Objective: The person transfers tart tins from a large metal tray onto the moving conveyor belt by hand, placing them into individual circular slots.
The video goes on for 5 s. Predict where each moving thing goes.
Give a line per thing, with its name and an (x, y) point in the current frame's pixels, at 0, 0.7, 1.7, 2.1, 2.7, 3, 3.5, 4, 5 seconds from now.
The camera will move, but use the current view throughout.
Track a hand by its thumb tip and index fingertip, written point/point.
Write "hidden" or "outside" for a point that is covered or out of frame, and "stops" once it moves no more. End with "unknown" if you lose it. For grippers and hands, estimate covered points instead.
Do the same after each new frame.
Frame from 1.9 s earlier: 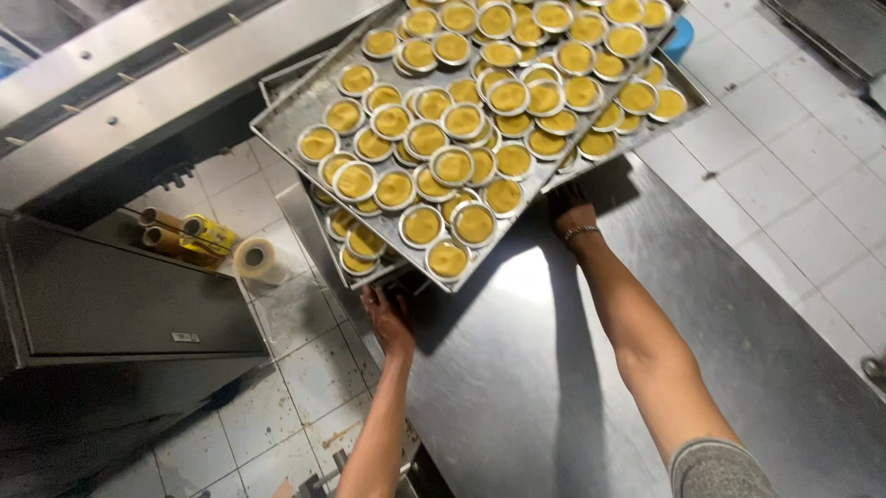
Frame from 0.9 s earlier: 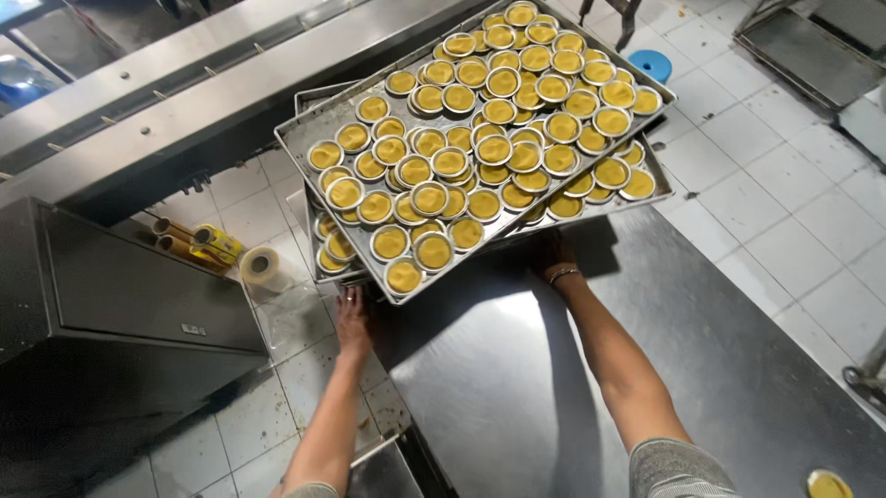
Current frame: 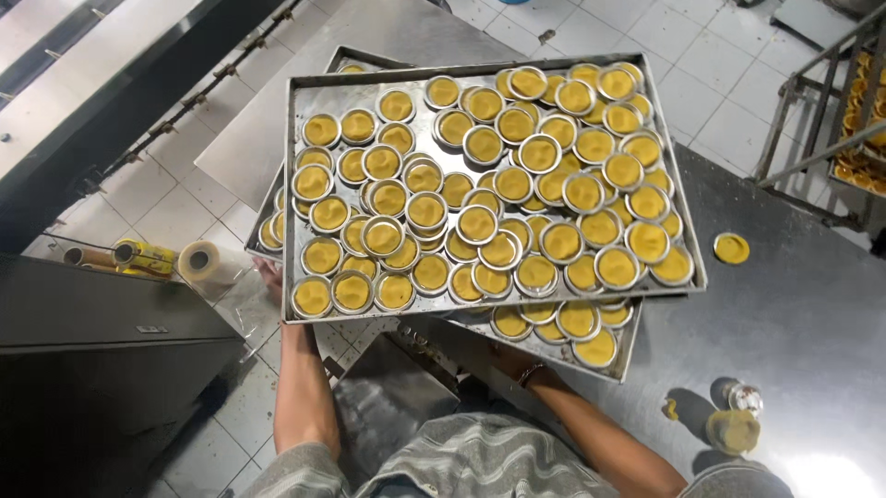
stack of metal trays filled with tart tins: (482, 205) (494, 247) (487, 238) stops
stack of tart tins: hidden hidden (390, 257) (391, 268) (389, 274) (383, 260) (367, 268) (365, 258) (389, 216)
stack of tart tins: hidden hidden (475, 257) (441, 230) (455, 233) (463, 249) (445, 263) (450, 255) (443, 214)
left hand: (262, 240)/(259, 235) (238, 278)/(247, 267) (405, 274)/(380, 245) (407, 316)/(412, 267) (413, 311)/(405, 266) (407, 274)/(400, 253) (389, 285)/(368, 247) (389, 279)/(372, 232) (413, 248)/(388, 204)
right hand: (488, 344)/(485, 343) (531, 438)/(533, 402) (458, 290)/(467, 248) (428, 268)/(430, 230) (441, 246)/(458, 231) (441, 277)/(449, 238) (457, 294)/(433, 257) (445, 284)/(441, 245) (429, 243)/(446, 203)

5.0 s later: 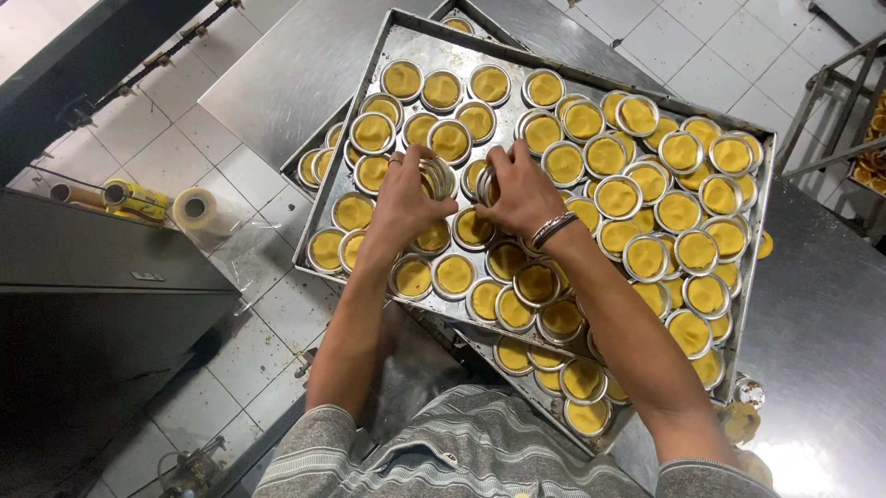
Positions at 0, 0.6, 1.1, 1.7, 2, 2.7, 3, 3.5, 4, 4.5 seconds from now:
stack of tart tins: (433, 180) (398, 207) (368, 206) (437, 179) (438, 160) (432, 119) (434, 126) (419, 73) (441, 83) (365, 106)
stack of tart tins: (489, 183) (445, 141) (493, 117) (450, 126) (530, 87) (485, 136) (479, 137) (487, 85) (514, 74) (532, 134)
left hand: (456, 216)/(433, 167) (425, 240)/(401, 190) (398, 230)/(378, 187) (437, 200)/(441, 163) (457, 187)/(438, 142) (448, 143)/(444, 110) (457, 150)/(435, 113) (446, 87)/(428, 61) (456, 104)/(460, 87) (332, 89)/(372, 65)
right hand: (471, 213)/(492, 171) (447, 172)/(446, 120) (465, 142)/(481, 112) (443, 157)/(448, 115) (539, 67)/(507, 66) (472, 139)/(480, 106) (464, 162)/(476, 133) (469, 117)/(478, 71) (496, 89)/(499, 72) (515, 159)/(532, 129)

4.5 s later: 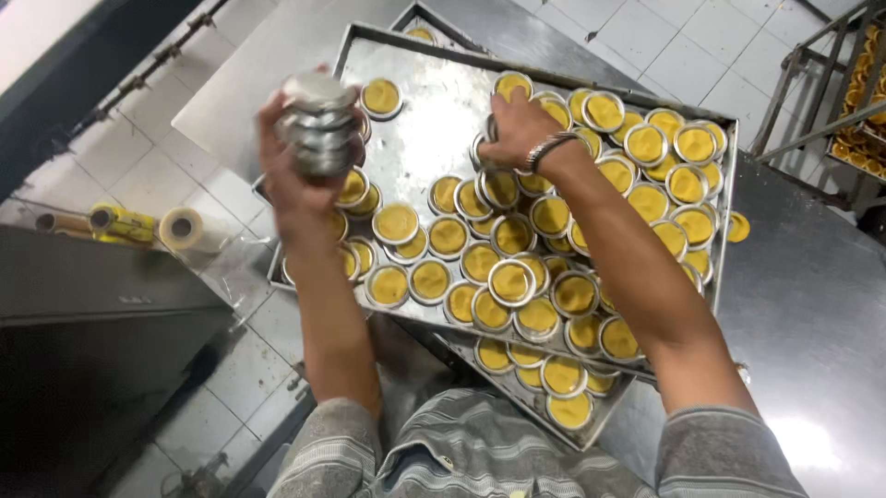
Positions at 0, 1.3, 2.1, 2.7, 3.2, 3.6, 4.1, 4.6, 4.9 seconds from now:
stack of tart tins: (318, 125) outside outside outside outside outside outside outside outside
stack of tart tins: (494, 138) (348, 204) outside outside outside outside outside outside outside
left hand: (280, 111)/(324, 83) outside outside outside outside outside outside outside outside
right hand: (479, 163)/(494, 133) (315, 198)/(292, 188) outside outside outside outside/(273, 494) outside outside outside/(286, 497)

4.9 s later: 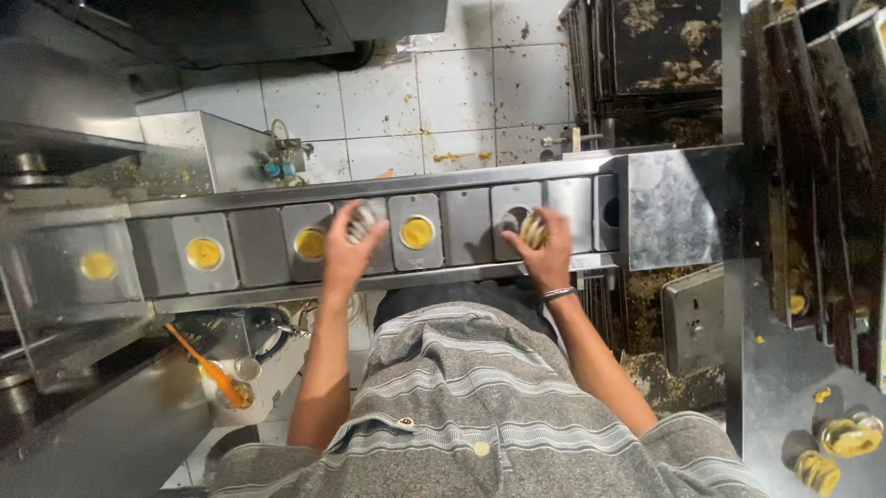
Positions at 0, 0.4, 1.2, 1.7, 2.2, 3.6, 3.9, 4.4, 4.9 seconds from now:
stack of tart tins: (363, 223) (458, 237) (414, 232) (357, 233) (416, 218) (361, 235) (376, 234) (373, 238) (390, 232)
stack of tart tins: (533, 230) (577, 249) (519, 226) (534, 235) (569, 243) (515, 224) (515, 234) (552, 221) (508, 225)
left hand: (391, 231)/(367, 212) (467, 264)/(471, 222) (425, 258)/(418, 223) (346, 215)/(359, 205) (431, 236)/(423, 204) (349, 223)/(361, 212) (358, 219)/(381, 210) (353, 222)/(386, 216) (375, 216)/(406, 213)
right hand: (502, 241)/(532, 217) (547, 255)/(584, 234) (497, 234)/(518, 211) (555, 215)/(526, 220) (596, 230)/(561, 233) (494, 237)/(512, 217) (486, 240)/(508, 222) (531, 234)/(553, 206) (493, 247)/(506, 213)

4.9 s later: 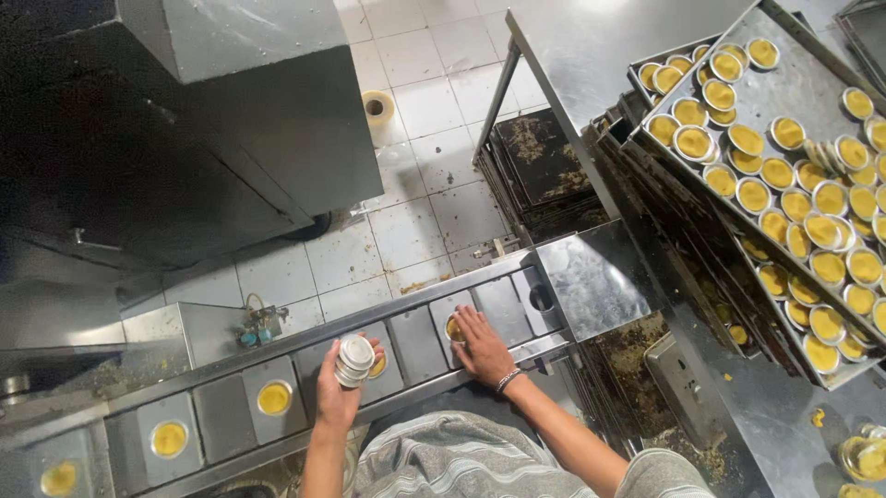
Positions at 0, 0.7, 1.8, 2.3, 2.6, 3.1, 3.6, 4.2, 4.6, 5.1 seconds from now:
stack of tart tins: (354, 360) (422, 332) (375, 341) (420, 337) (399, 333) (382, 339) hidden hidden hidden hidden
left hand: (337, 349)/(366, 340) (446, 353)/(430, 330) (400, 339)/(385, 334) (429, 328)/(431, 332) (417, 325)/(415, 328) (399, 334)/(395, 333) (493, 339)/(488, 304) (464, 321)/(441, 297) (519, 320)/(493, 313) (628, 268)/(595, 251)
right hand: (451, 351)/(453, 317) (458, 338)/(447, 334) (421, 366)/(418, 334) (444, 352)/(441, 331) (455, 337)/(454, 318) (420, 362)/(422, 331) (547, 349)/(543, 342) outside (836, 186)/(823, 144) (833, 177)/(839, 139)

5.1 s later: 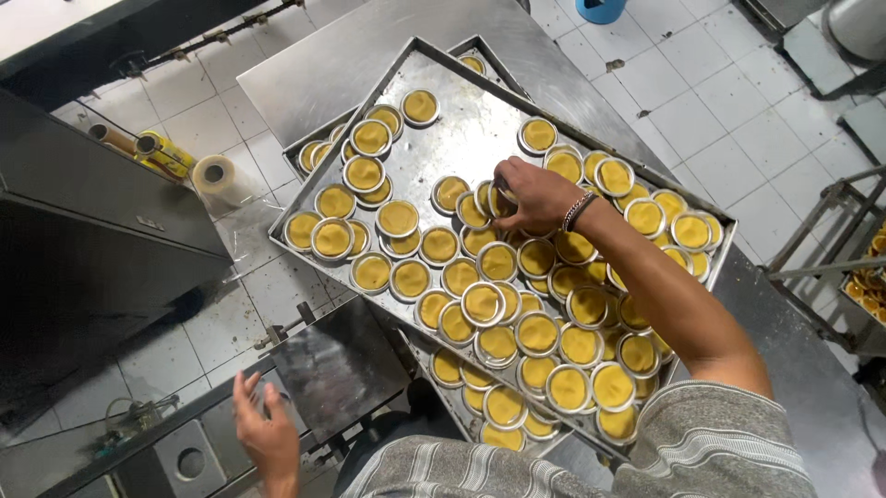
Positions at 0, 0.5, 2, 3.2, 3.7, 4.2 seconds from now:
stack of tart tins: (503, 198) (486, 195) (528, 170) (525, 155) (684, 120) (713, 176)
stack of tart tins: hidden hidden (442, 205) (499, 201) (495, 208) (427, 110)
left hand: (267, 395)/(236, 381) (374, 326)/(365, 301) (469, 226)/(459, 183) (498, 240)/(509, 200) (491, 215)/(505, 209) (433, 127)/(438, 97)
right hand: (494, 237)/(500, 190) (481, 229)/(477, 180) (525, 207)/(513, 165) (515, 190)/(514, 153) (719, 95)/(672, 96) (732, 152)/(704, 154)

